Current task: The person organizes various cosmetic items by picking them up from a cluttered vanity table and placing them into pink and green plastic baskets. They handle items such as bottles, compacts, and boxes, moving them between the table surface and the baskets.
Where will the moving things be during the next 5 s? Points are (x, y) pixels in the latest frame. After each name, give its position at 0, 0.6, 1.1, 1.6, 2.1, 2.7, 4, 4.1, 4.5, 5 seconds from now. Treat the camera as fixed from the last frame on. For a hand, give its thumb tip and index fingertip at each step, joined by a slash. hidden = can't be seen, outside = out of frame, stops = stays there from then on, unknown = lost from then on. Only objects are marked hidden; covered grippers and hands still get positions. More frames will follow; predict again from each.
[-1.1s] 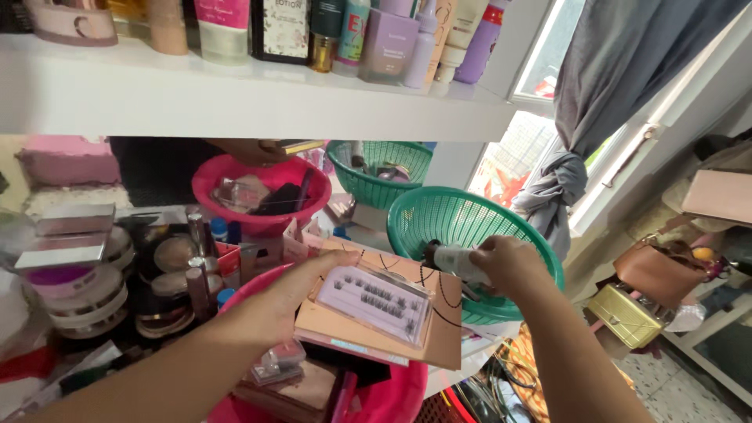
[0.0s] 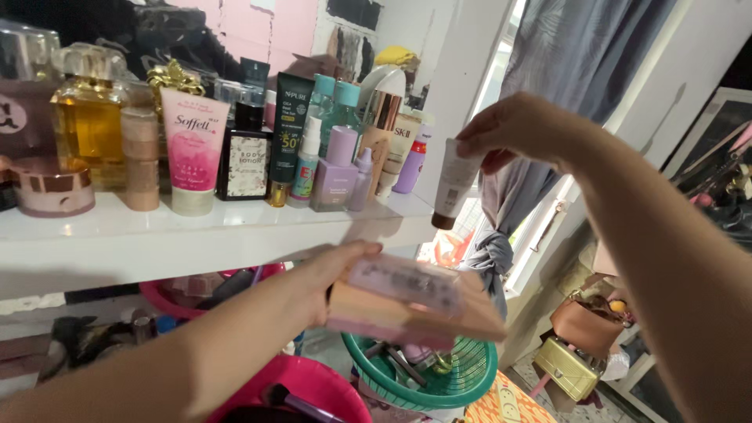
white floral tube with brown cap: (454, 183) (447, 139) (397, 159) (396, 170) (384, 164) (381, 175) (382, 189) (382, 189) (382, 189) hidden
stack of makeup palettes with eyelash case: (411, 301) (450, 243) (449, 253) (442, 259) (444, 261) (444, 273) (386, 351) (383, 347) (377, 342) (309, 391)
left hand: (379, 248)/(401, 273) (413, 198)/(417, 231) (417, 204)/(412, 229) (409, 208)/(408, 232) (412, 210)/(409, 235) (409, 221)/(408, 247) (356, 313)/(375, 326) (351, 308)/(367, 322) (345, 310)/(362, 317) (263, 359)/(282, 368)
right hand: (466, 150)/(460, 143) (463, 102)/(459, 95) (416, 123)/(410, 119) (403, 144)/(402, 136) (394, 139)/(393, 133) (400, 149)/(397, 142) (383, 327)/(380, 329) (388, 321)/(383, 324) (422, 319)/(431, 315) (401, 376)/(405, 364)

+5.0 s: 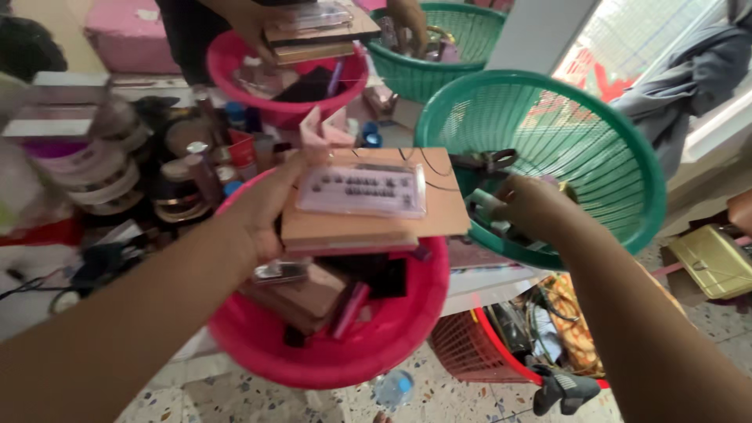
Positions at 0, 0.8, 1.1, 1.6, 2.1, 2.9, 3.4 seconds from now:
stack of makeup palettes with eyelash case: (371, 200) (339, 244) (336, 238) (328, 232) (319, 263) (314, 270) (314, 270)
small mint green tube: (488, 208) (482, 190) (479, 190) (418, 198) (338, 208) (326, 214) (326, 214)
left hand: (319, 149)/(344, 170) (292, 199)/(318, 211) (290, 198)/(319, 215) (285, 191)/(308, 207) (290, 211)/(278, 224) (301, 181)/(296, 173) (279, 179)/(294, 173)
right hand: (490, 218)/(498, 207) (476, 195)/(487, 196) (486, 209)/(484, 199) (494, 183)/(504, 183) (345, 226)/(350, 197) (379, 224)/(372, 193) (428, 248)/(423, 206)

